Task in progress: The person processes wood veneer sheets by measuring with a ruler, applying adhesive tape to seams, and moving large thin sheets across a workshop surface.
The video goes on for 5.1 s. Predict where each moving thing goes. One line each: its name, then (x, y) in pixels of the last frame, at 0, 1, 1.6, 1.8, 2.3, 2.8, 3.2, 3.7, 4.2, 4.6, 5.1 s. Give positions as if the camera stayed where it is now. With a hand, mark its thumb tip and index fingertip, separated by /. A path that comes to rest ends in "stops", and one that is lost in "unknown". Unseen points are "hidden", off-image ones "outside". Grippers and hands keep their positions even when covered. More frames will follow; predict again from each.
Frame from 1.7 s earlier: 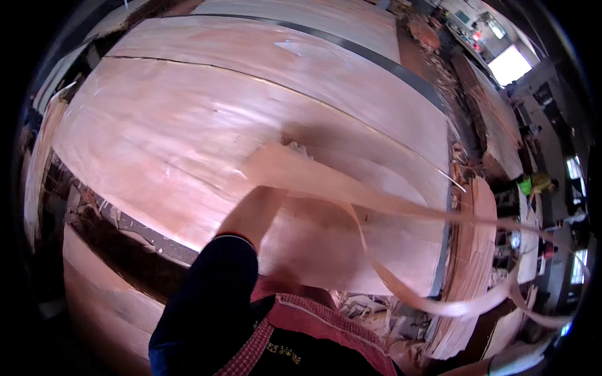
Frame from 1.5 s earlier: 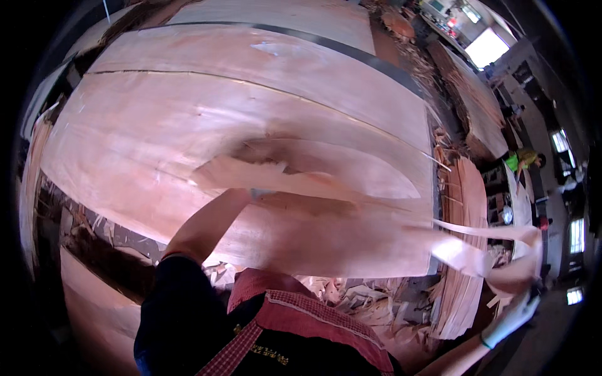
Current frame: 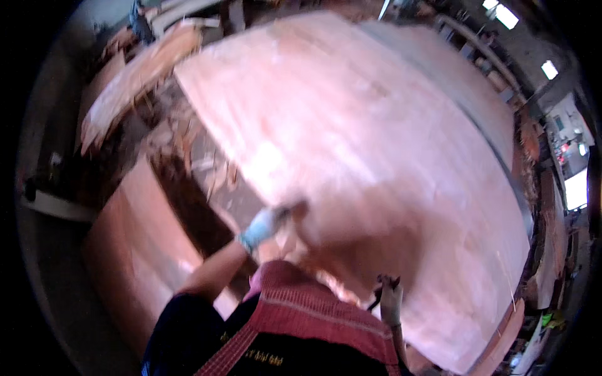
black-handled knife: (384, 293) (368, 140) (369, 20) (360, 21) (418, 197) (418, 334) (426, 291) (455, 284) (459, 311) (466, 320) (462, 323)
white adhesive tape strip: (384, 9) outside (359, 15) (363, 12) (432, 165) (441, 307) (448, 261) (460, 269) (469, 305) (477, 308) (476, 307)
left hand: (286, 217)/(287, 209) outside (343, 25)/(352, 33) outside/(376, 8) (434, 226)/(446, 230) (445, 278)/(442, 279) (454, 238)/(453, 235) (444, 243)/(452, 231) (477, 292)/(483, 279) (483, 280)/(487, 269) (476, 284)/(482, 272)
right hand: (384, 277)/(379, 278) (368, 126)/(365, 128) (361, 13)/(360, 15) (361, 24)/(365, 19) (444, 239)/(482, 235) (416, 328)/(416, 328) (429, 276)/(426, 277) (454, 281)/(454, 283) (459, 309)/(459, 310) (466, 314)/(464, 315) (463, 315)/(459, 317)

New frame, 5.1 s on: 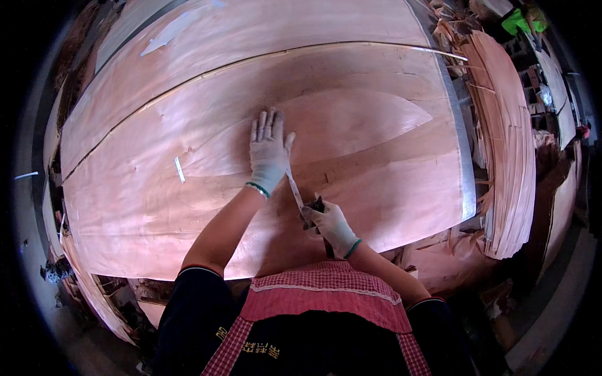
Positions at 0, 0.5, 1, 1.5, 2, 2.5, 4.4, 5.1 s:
black-handled knife: (321, 216) (394, 164) (434, 135) (443, 150) (437, 163) (305, 94) hidden (118, 354)
white adhesive tape strip: (296, 193) (380, 155) (421, 115) (430, 129) (421, 115) (421, 115) hidden hidden
left hand: (295, 136)/(282, 113) (315, 142)/(305, 118) (402, 107)/(411, 98) (407, 121)/(417, 115) (382, 133)/(389, 118) (283, 116)/(289, 98) (218, 308)/(206, 298) (196, 347)/(194, 345)
right hand: (305, 208)/(304, 214) (388, 166)/(389, 166) (421, 114)/(419, 113) (432, 145)/(432, 144) (429, 162)/(425, 159) (301, 100)/(309, 97) outside (118, 359)/(124, 362)

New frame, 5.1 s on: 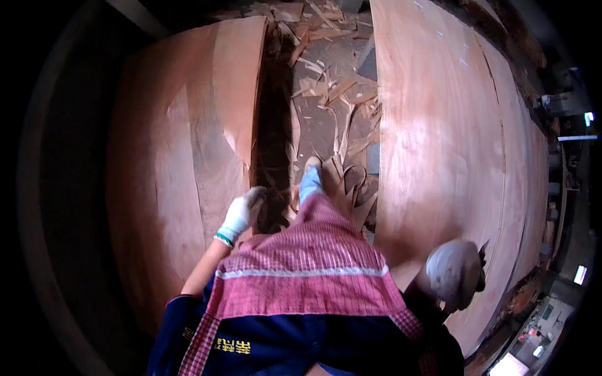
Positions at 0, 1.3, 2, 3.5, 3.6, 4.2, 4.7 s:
large wood veneer sheet: (456, 160) (456, 160) (456, 160) (456, 160) (498, 63) (509, 54) (506, 55)
long bamboo stick: (502, 150) (502, 150) (502, 150) (502, 150) (502, 150) (502, 150) (523, 65)
black-handled knife: (483, 263) outside outside outside outside (483, 20) (478, 32)
left hand: (261, 200)/(263, 191) (264, 2)/(263, 4) outside (479, 36)/(481, 41) (501, 56)/(501, 56) (515, 60)/(514, 61) (475, 23)/(480, 28)
right hand: (487, 289)/(470, 297) outside outside outside (464, 1)/outside (492, 28)/(486, 28) (485, 39)/(482, 39)

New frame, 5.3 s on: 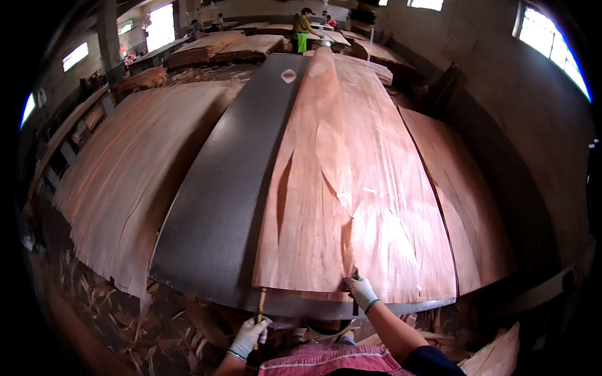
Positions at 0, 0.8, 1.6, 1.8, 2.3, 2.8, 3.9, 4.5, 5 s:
large wood veneer sheet: (348, 174) (393, 201) (464, 196) (468, 199) (481, 212) (488, 217) (474, 235) (471, 258) (474, 266)
long bamboo stick: (262, 301) (367, 312) (522, 285) (523, 286) (527, 278) (525, 247) (515, 254) hidden hidden
black-handled knife: (356, 291) (399, 282) (537, 246) (537, 246) (538, 249) (535, 248) (518, 259) (511, 267) (500, 271)
left hand: (267, 320)/(269, 324) (402, 318)/(394, 310) (456, 273)/(455, 274) (466, 271)/(464, 270) (459, 270)/(452, 269) (472, 269)/(467, 269) (465, 288)/(462, 288) (458, 297)/(457, 298) (453, 297)/(453, 299)
right hand: (345, 276)/(344, 280) (389, 269)/(388, 270) (532, 244)/(529, 248) (533, 245)/(532, 249) (536, 248)/(535, 250) (532, 249)/(532, 249) (517, 259)/(518, 256) (506, 269)/(506, 267) (500, 272)/(501, 272)

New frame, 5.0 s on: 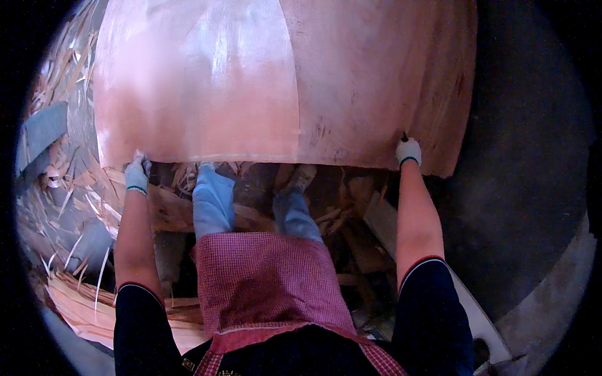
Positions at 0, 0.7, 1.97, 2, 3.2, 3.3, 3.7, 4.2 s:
large wood veneer sheet: (292, 66) outside (333, 13) (332, 13) outside outside stops
long bamboo stick: hidden (415, 101) (416, 186) (416, 186) (428, 37) outside outside hidden
black-handled knife: (404, 138) (397, 194) (409, 216) (411, 213) (377, 195) (330, 226) (297, 257) (265, 253)
left hand: (142, 150)/(143, 154) (240, 155)/(225, 134) (235, 148)/(221, 129) (235, 148)/(221, 129) (274, 140)/(263, 127) (315, 116)/(315, 116) (225, 47)/(214, 59) (162, 131)/(171, 141)
right hand: (402, 140)/(408, 141) (393, 193)/(400, 191) (407, 216)/(412, 215) (408, 213)/(414, 212) (366, 200)/(370, 206) (318, 229)/(324, 230) (277, 271)/(287, 245) (253, 263)/(260, 243)

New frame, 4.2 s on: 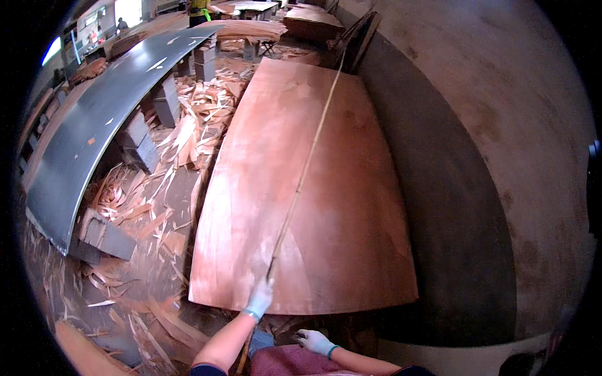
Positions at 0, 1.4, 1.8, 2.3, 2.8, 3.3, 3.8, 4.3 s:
long bamboo stick: (304, 174) (281, 180) (207, 177) (217, 128) (198, 183) (213, 240) (180, 233) (145, 233)
black-handled knife: (300, 336) (325, 333) (304, 327) (300, 325) (292, 329) (207, 305) (195, 274) (154, 296)
left hand: (270, 281)/(270, 286) (260, 283)/(259, 288) (206, 254)/(207, 263) (189, 201)/(189, 210) (172, 289)/(176, 301) outside (148, 373)/outside outside
right hand: (295, 337)/(297, 334) (321, 336)/(326, 333) (300, 329)/(308, 330) (288, 326)/(293, 326) (285, 330)/(289, 329) (189, 283)/(190, 289) (174, 251)/(176, 259) (141, 278)/(142, 284)

